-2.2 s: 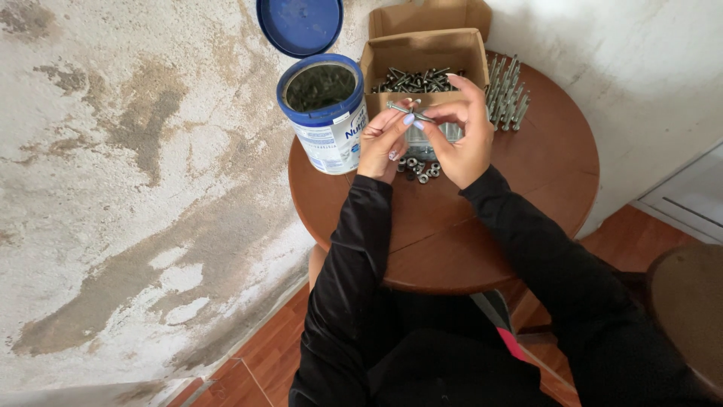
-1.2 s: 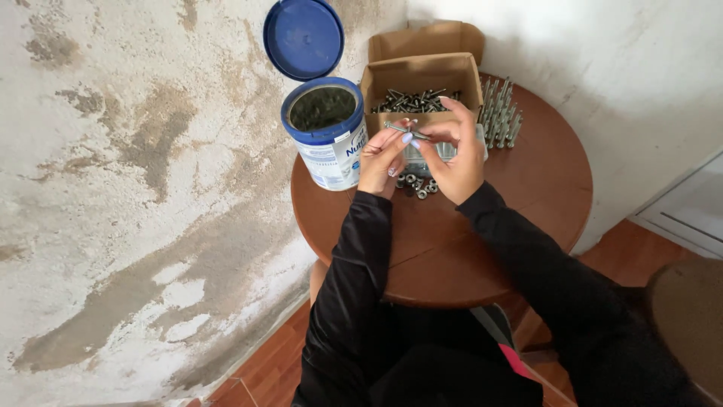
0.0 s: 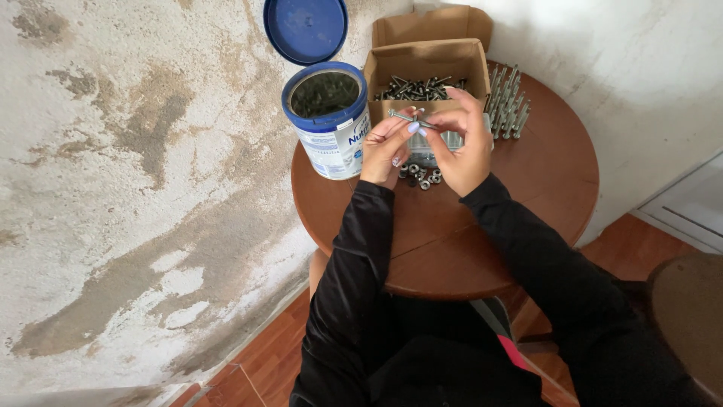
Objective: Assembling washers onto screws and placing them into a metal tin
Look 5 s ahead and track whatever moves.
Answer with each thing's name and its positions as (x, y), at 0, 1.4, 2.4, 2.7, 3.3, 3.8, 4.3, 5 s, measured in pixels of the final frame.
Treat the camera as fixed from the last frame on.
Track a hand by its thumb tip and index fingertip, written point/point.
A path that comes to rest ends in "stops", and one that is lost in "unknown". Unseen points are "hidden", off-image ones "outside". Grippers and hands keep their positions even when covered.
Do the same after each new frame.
right hand: (424, 127)/(451, 87) (426, 125)/(453, 88) (426, 127)/(446, 92) (429, 123)/(446, 93) (436, 121)/(445, 98) (428, 128)/(432, 105) (431, 123)/(444, 96) (426, 126)/(445, 95)

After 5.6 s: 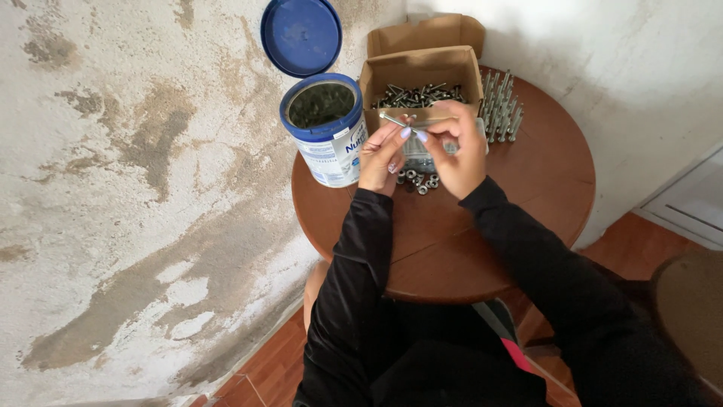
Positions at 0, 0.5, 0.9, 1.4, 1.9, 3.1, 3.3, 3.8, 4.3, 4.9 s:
long silver bolt with nut: (401, 124) (401, 126) (400, 124) (403, 126) (403, 127) (408, 134) (415, 134) stops
left hand: (409, 130)/(404, 116) (408, 130)/(402, 116) (406, 128)/(401, 117) (413, 131)/(407, 116) (409, 131)/(404, 120) (408, 128)/(409, 117) (419, 132)/(412, 117) (421, 136)/(411, 117) (426, 139)/(418, 121) (418, 135)/(412, 119)
right hand: (423, 133)/(435, 104) (424, 135)/(438, 104) (425, 132)/(434, 104) (424, 134)/(432, 108) (428, 132)/(430, 112) (413, 144)/(415, 115) (415, 145)/(422, 110) (413, 149)/(420, 108) (412, 155)/(426, 110) (415, 155)/(425, 116)

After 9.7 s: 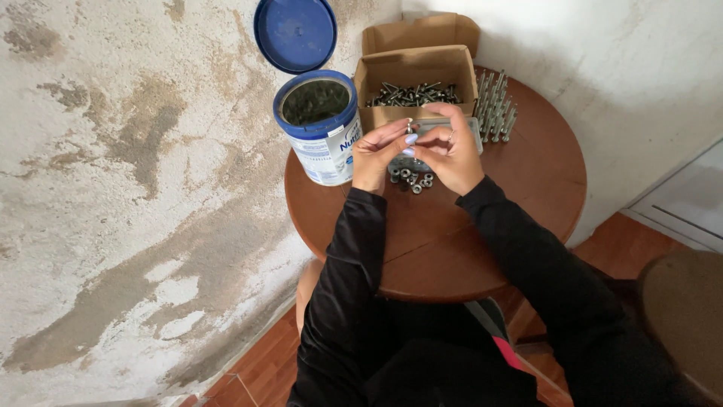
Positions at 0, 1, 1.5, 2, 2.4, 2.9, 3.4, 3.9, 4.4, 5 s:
long silver bolt with nut: (410, 140) (412, 140) (414, 140) (412, 143) (412, 142) (450, 120) (489, 133) (483, 138) (484, 136) (487, 133)
left hand: (417, 137)/(406, 117) (419, 137)/(408, 117) (420, 138)/(409, 118) (417, 136)/(406, 117) (419, 140)/(409, 121) (409, 133)/(400, 120) (411, 135)/(399, 129) (405, 135)/(395, 129) (405, 135)/(395, 129) (430, 186)/(429, 175)
right hand: (409, 152)/(423, 106) (407, 154)/(421, 112) (410, 151)/(424, 109) (411, 151)/(418, 107) (409, 156)/(424, 114) (444, 122)/(448, 114) (487, 139)/(493, 124) (484, 149)/(487, 138) (479, 148)/(486, 131) (488, 147)/(504, 137)

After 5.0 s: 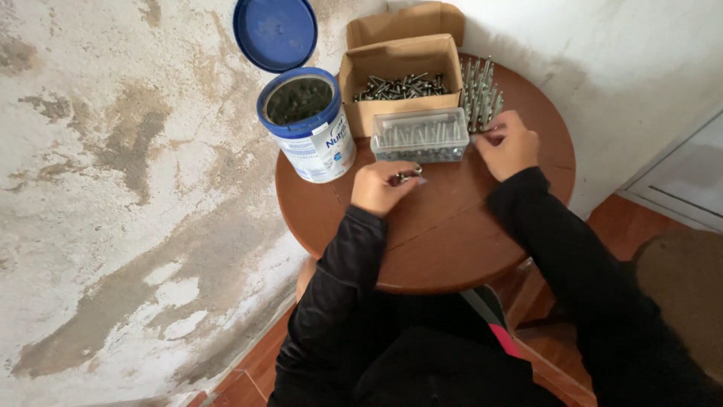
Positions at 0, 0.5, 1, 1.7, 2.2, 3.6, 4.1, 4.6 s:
left hand: (418, 181)/(416, 170) (415, 178)/(409, 154) (438, 201)/(431, 192) (442, 207)/(431, 208) (440, 206)/(434, 202) (358, 92)/(361, 86) (364, 98)/(369, 88) (361, 102)/(367, 91)
right hand: (476, 138)/(491, 127) (477, 138)/(497, 126) (313, 110)/(308, 87) (299, 137)/(307, 127) (285, 111)/(291, 108) (370, 110)/(380, 83) (377, 103)/(381, 83) (369, 110)/(386, 79)

